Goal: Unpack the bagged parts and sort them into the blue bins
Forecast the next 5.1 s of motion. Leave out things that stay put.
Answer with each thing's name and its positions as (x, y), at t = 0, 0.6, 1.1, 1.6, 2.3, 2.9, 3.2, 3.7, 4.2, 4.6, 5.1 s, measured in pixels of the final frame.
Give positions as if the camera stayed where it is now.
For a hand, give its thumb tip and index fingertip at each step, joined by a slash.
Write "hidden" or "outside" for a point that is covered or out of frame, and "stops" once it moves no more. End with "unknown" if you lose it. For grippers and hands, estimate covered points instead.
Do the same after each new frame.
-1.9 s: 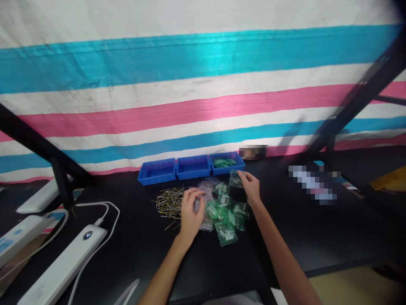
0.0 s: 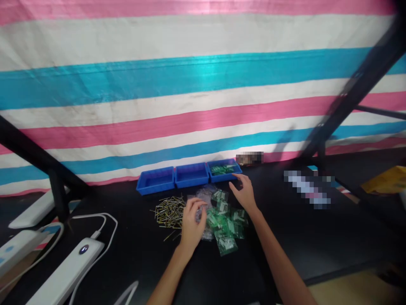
clear bag of green parts: (220, 201) (220, 201) (222, 198) (228, 189) (205, 199) (205, 203) (204, 200) (218, 186) (219, 167) hidden hidden
left hand: (203, 209)/(208, 205) (201, 208)/(207, 206) (204, 210)/(210, 208) (196, 204)/(201, 202) (202, 206)/(203, 205) (201, 206)/(201, 203) (197, 204)/(198, 200) (204, 210)/(206, 201) (206, 210)/(209, 202) (206, 209)/(209, 202) (224, 231)/(223, 230)
right hand: (232, 183)/(233, 175) (220, 175)/(224, 170) (217, 197)/(218, 188) (224, 192)/(226, 183) (209, 205)/(207, 197) (211, 201)/(209, 198) (209, 202)/(209, 197) (224, 183)/(224, 182) (219, 167)/(221, 159) (217, 175)/(215, 173) (228, 201)/(229, 192)

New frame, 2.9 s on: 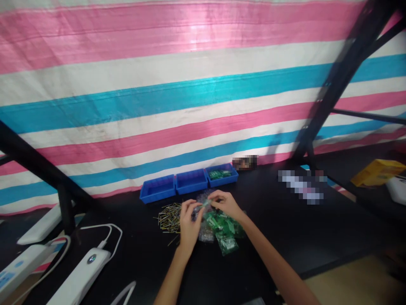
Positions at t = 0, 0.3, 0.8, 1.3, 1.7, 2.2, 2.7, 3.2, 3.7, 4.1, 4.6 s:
clear bag of green parts: (204, 205) (204, 202) (216, 189) (216, 172) hidden hidden hidden hidden hidden hidden hidden
clear bag of green parts: hidden hidden hidden hidden (226, 212) (226, 212) (225, 205) (219, 193) (203, 209) (204, 207) (203, 200)
left hand: (201, 209)/(202, 206) (198, 207)/(198, 203) (204, 212)/(205, 204) (206, 212)/(208, 205) (206, 211)/(208, 204) (224, 231)/(223, 230) (233, 246)/(225, 238) (222, 223)/(222, 222) (205, 211)/(205, 208) (199, 214)/(203, 211) (202, 208)/(203, 208)
right hand: (210, 204)/(208, 201) (208, 204)/(208, 201) (221, 186)/(222, 185) (217, 172)/(218, 164) (215, 180)/(213, 178) (227, 204)/(228, 195) (226, 214)/(226, 202) (222, 196)/(224, 197) (209, 209)/(206, 205) (213, 205)/(210, 209) (209, 204)/(209, 202)

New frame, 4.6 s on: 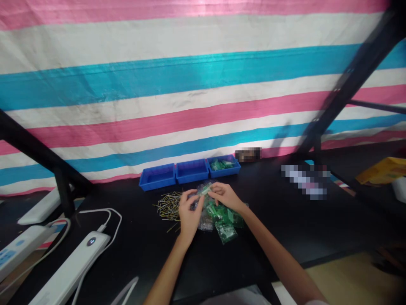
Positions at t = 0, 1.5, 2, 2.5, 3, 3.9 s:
clear bag of green parts: (204, 190) (224, 163) hidden hidden hidden hidden
clear bag of green parts: (239, 210) (239, 210) (239, 210) (237, 213) (227, 194) (214, 196)
left hand: (202, 198)/(203, 197) (199, 199)/(203, 196) (199, 199)/(204, 196) (209, 206)/(213, 204) (194, 199)/(198, 196) (209, 204)/(209, 202)
right hand: (209, 194)/(210, 193) (226, 166)/(227, 161) (220, 165)/(224, 160) (235, 215)/(229, 194) (223, 199)/(226, 191) (215, 197)/(209, 189)

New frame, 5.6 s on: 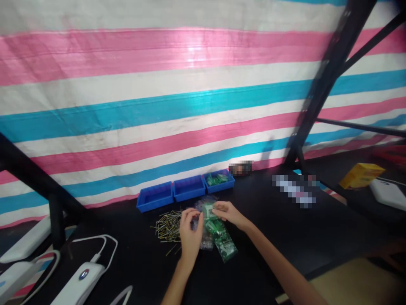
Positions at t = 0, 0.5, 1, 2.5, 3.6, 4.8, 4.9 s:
clear bag of green parts: (209, 209) (223, 174) (222, 175) hidden hidden hidden hidden
clear bag of green parts: hidden (215, 213) (215, 213) (215, 209) (216, 206) (203, 213) (204, 213)
right hand: (213, 211)/(212, 211) (229, 172)/(229, 171) (226, 172)/(229, 167) (222, 212)/(218, 206) (220, 208)/(227, 208) (211, 212)/(204, 211) (213, 211)/(207, 211)

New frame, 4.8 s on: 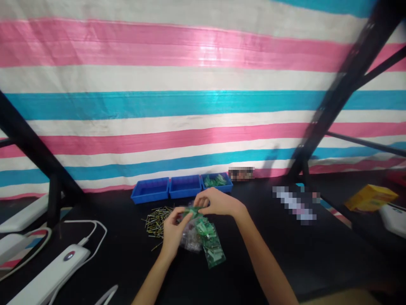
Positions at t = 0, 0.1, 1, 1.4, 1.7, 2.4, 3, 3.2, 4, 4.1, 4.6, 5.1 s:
clear bag of green parts: (193, 212) (194, 212) (193, 201) (198, 193) (220, 175) (215, 178) hidden hidden hidden hidden hidden hidden
clear bag of green parts: (206, 230) (206, 230) (206, 230) (206, 230) (206, 230) (206, 230) (207, 222) (208, 223) (198, 215) (197, 211) (188, 211) (189, 211)
clear bag of green parts: (215, 255) (215, 255) (215, 255) (215, 255) (215, 255) (215, 255) (217, 252) (215, 240) (214, 236) stops
left hand: (191, 215)/(188, 212) (193, 217)/(189, 217) (190, 219)/(185, 227) (189, 213)/(187, 213) (184, 211)/(184, 209) (190, 215)/(191, 214) (224, 263)/(225, 252) (220, 253)/(224, 252) (200, 221)/(199, 221) (197, 218)/(195, 221) (191, 214)/(190, 214) (191, 214)/(190, 212)
right hand: (202, 213)/(195, 210) (204, 212)/(198, 211) (200, 211)/(195, 210) (204, 203)/(202, 199) (221, 179)/(223, 176) (214, 186)/(212, 181) (216, 226)/(211, 214) (210, 227)/(207, 217) (203, 212)/(203, 210) (201, 198)/(199, 198) (240, 153)/(244, 174) (240, 156)/(247, 175)

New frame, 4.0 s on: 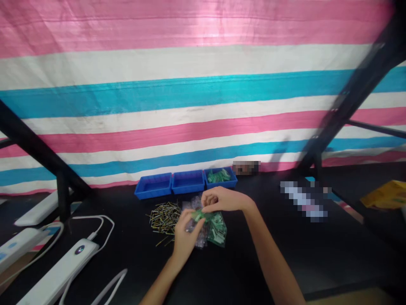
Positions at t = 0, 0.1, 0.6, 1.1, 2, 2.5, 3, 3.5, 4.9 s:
clear bag of green parts: (200, 216) (199, 212) (191, 210) (191, 210) (193, 211) (194, 204) (226, 174) (223, 175) (219, 176)
left hand: (203, 220)/(202, 220) (199, 217)/(198, 219) (193, 213)/(192, 212) (194, 213)/(192, 210) (190, 212)/(191, 203) (190, 211)/(194, 213) (193, 211)/(196, 208) stops
right hand: (205, 213)/(205, 211) (203, 200)/(201, 199) (246, 151)/(250, 175) (246, 155)/(254, 175) (199, 205)/(192, 208) (197, 204)/(195, 202) (233, 171)/(234, 169) (231, 175)/(228, 172) (227, 179)/(225, 180)

